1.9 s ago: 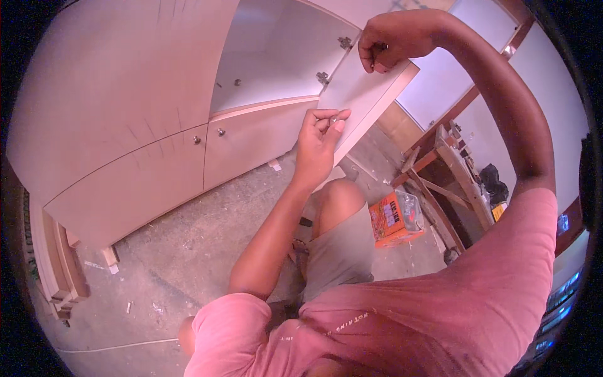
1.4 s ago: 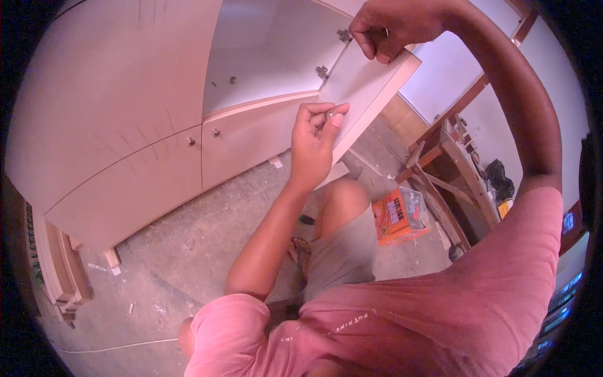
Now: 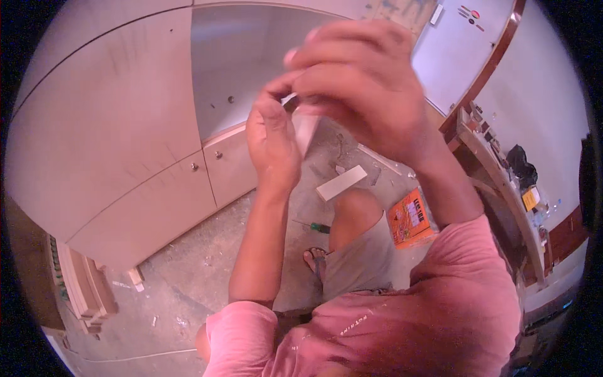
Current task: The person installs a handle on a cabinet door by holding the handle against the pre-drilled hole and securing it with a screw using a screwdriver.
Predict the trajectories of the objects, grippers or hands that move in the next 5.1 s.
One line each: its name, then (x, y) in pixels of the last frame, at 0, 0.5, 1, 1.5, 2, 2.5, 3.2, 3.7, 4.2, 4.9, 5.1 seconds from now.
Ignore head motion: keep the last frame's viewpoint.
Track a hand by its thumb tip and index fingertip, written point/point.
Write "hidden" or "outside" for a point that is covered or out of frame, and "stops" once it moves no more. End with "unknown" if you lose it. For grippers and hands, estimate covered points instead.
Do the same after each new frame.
white cabinet door: (306, 127) (283, 87) (286, 94) (288, 100) (293, 106) (301, 105) (315, 68) (359, 68) (354, 77) stops
round metal knob: hidden (345, 68) (293, 40) (291, 42) (300, 42) (317, 51) (330, 58) (388, 84) (378, 72) (376, 80) (376, 82)
left hand: (269, 95)/(295, 72) (267, 64)/(258, 43) (271, 67)/(264, 44) (277, 67)/(271, 43) (287, 72)/(278, 47) (299, 76)/(293, 50) (321, 84)/(305, 50) (361, 104)/(350, 63) (359, 101)/(348, 60) stops
right hand: (316, 100)/(306, 73) (352, 67)/(349, 58) (292, 53)/(298, 33) (293, 52)/(298, 33) (300, 39)/(311, 48) (346, 40)/(322, 38) (345, 51)/(346, 49) (389, 63)/(380, 55) (399, 79)/(386, 63) (380, 58)/(370, 61) (387, 53)/(366, 68)

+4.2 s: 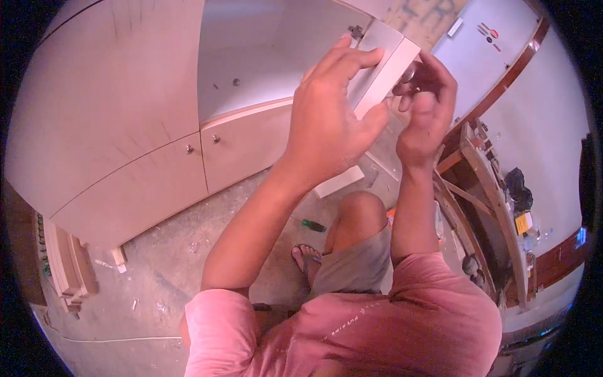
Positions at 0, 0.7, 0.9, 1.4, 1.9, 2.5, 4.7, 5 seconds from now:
white cabinet door: (377, 75) (375, 72) (373, 73) (368, 72) (372, 71) (374, 63) (404, 69) (399, 95)
round metal knob: (407, 74) (402, 82) (400, 84) (392, 79) (394, 73) (395, 66) (434, 98) hidden
green and black screwdriver: (309, 223) (309, 223) (309, 223) (309, 223) (309, 223) (309, 223) (480, 119) (472, 105)
left hand: (381, 101)/(375, 56) (380, 98)/(375, 55) (378, 97)/(373, 53) (379, 94)/(377, 53) (382, 96)/(378, 53) (373, 94)/(367, 50) (392, 144)/(395, 77) (412, 170)/(443, 114)
right hand: (428, 85)/(415, 66) (409, 60)/(394, 61) (417, 56)/(390, 68) (412, 63)/(392, 54) (386, 60)/(392, 54) (385, 71)/(397, 57) (479, 150)/(470, 125) unknown

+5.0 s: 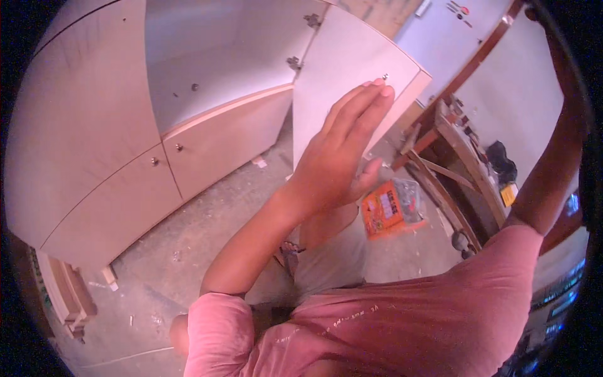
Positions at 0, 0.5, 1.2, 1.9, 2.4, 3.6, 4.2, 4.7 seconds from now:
white cabinet door: (344, 80) (342, 91) (322, 65) (343, 100) (348, 108) (359, 104) (353, 106) (350, 107)
small metal screw: (385, 76) (385, 76) (385, 76) (385, 76) (385, 76) (421, 100) (414, 99) (408, 102)
green and black screwdriver: (440, 97) (339, 91) outside outside (342, 28) (340, 90) (332, 87) (321, 88)
left hand: (369, 157)/(393, 94) (380, 150)/(406, 98) (336, 112)/(313, 49) (388, 128)/(380, 143) (412, 134)/(401, 122) (397, 143)/(387, 119) (394, 132)/(392, 113) (407, 137)/(399, 112)

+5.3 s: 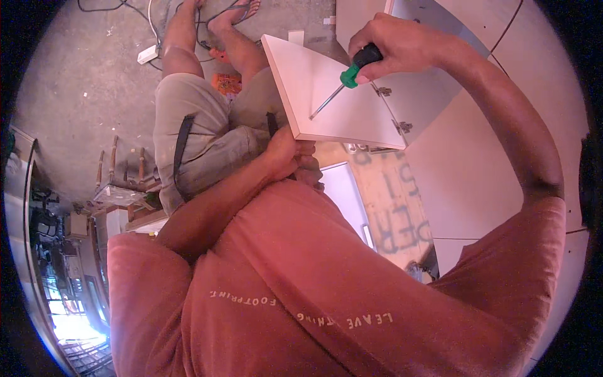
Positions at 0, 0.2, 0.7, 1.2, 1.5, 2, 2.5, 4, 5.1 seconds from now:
white cabinet door: (328, 98) (329, 97) (328, 95) (337, 86) (362, 92) (359, 103) (359, 103) (337, 102) (330, 106)
small metal screw: (311, 118) (311, 117) (313, 115) (321, 136) stops
green and black screwdriver: (351, 76) (353, 77) (354, 76) (394, 67) (364, 94) (362, 79) (363, 99) (295, 153) (326, 161)
left hand: (304, 122)/(307, 132) (306, 121)/(308, 130) (306, 120)/(308, 130) (309, 93)/(321, 97) (289, 77)/(299, 84) (372, 8)/outside (276, 133)/(307, 128) (409, 11)/(423, 13) (419, 27)/(416, 26)
right hand: (366, 82)/(365, 64) (362, 79)/(375, 66) (356, 72)/(378, 68) (399, 99)/(403, 70) (359, 110)/(371, 95) (350, 87)/(361, 91) (354, 101)/(354, 105) (297, 134)/(300, 143) (329, 147)/(330, 154)

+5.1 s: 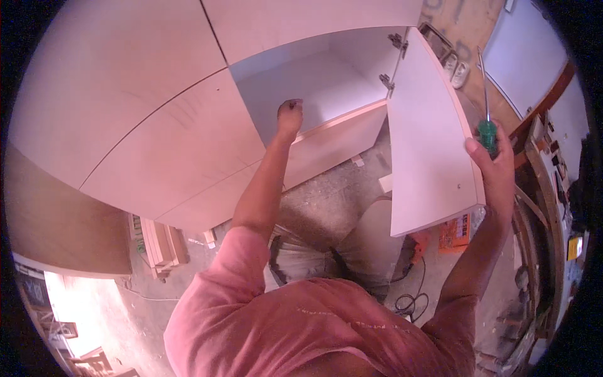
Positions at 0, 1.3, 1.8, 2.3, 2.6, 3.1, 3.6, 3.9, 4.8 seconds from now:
white cabinet door: (429, 146) (426, 143) (417, 135) (404, 137) (380, 133) (333, 103) (312, 90) stops
white cabinet door: (179, 146) (179, 146) (179, 146) (172, 135) (171, 146) (170, 222) (171, 229) (171, 227) (192, 232)
green and black screwdriver: (487, 132) (467, 216) (456, 211) (432, 202) (397, 175) (274, 98) (280, 170) (276, 217) (229, 169)
left hand: (299, 103)/(301, 104) (304, 102)/(300, 102) (299, 104)/(292, 104) (282, 121)/(265, 115) (280, 146)/(265, 139) (292, 281)/(271, 266) (285, 279)/(277, 274) (282, 277)/(279, 278) (132, 173)/(154, 186)
right hand: (469, 140)/(478, 127) (428, 201)/(467, 194) (414, 205)/(457, 177) (387, 198)/(431, 169) (362, 178)/(386, 149) (258, 104)/(267, 79) (264, 182)/(261, 174) (263, 235)/(256, 228) (198, 201)/(198, 180)

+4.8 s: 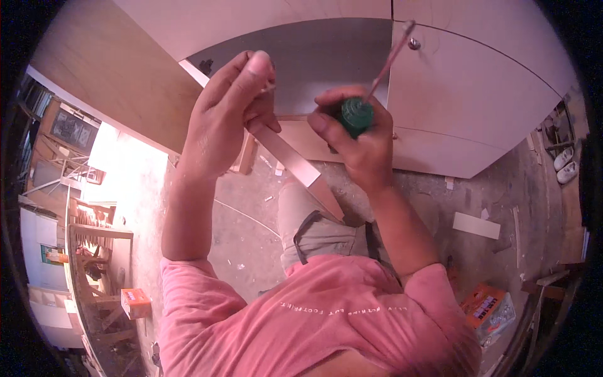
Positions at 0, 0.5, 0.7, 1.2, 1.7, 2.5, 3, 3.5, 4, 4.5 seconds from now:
white cabinet door: (278, 151) (278, 151) (278, 151) (278, 151) (257, 166) (267, 168) (279, 127) (283, 116) (285, 113) (281, 117)
round metal knob: hidden hidden hidden hidden (192, 152) (233, 121) (279, 177) (317, 167) (304, 156) (318, 150)
small metal screw: hidden hidden hidden (281, 80) (272, 194) (304, 167) (323, 150) (337, 137) (338, 131) (332, 139)
green and black screwdriver: (358, 111) (314, 59) (293, 58) (338, 65) (322, 172) (351, 187) (387, 159) (393, 145) (395, 140) (390, 145)
left hand: (260, 56)/(273, 83) (258, 35)/(277, 61) (257, 33)/(277, 53) (260, 34)/(278, 61) (144, 147)/(187, 125) (194, 110)/(217, 101) (290, 178)/(262, 159) (332, 171)/(323, 138) (324, 155)/(298, 145) (318, 159)/(311, 138)
right hand: (310, 123)/(320, 103) (275, 84)/(301, 60) (280, 83)/(300, 56) (304, 80)/(319, 63) (287, 189)/(307, 182) (310, 212)/(327, 185) (341, 178)/(367, 155) (355, 155)/(373, 138) (356, 150)/(377, 135) (350, 159)/(371, 140)

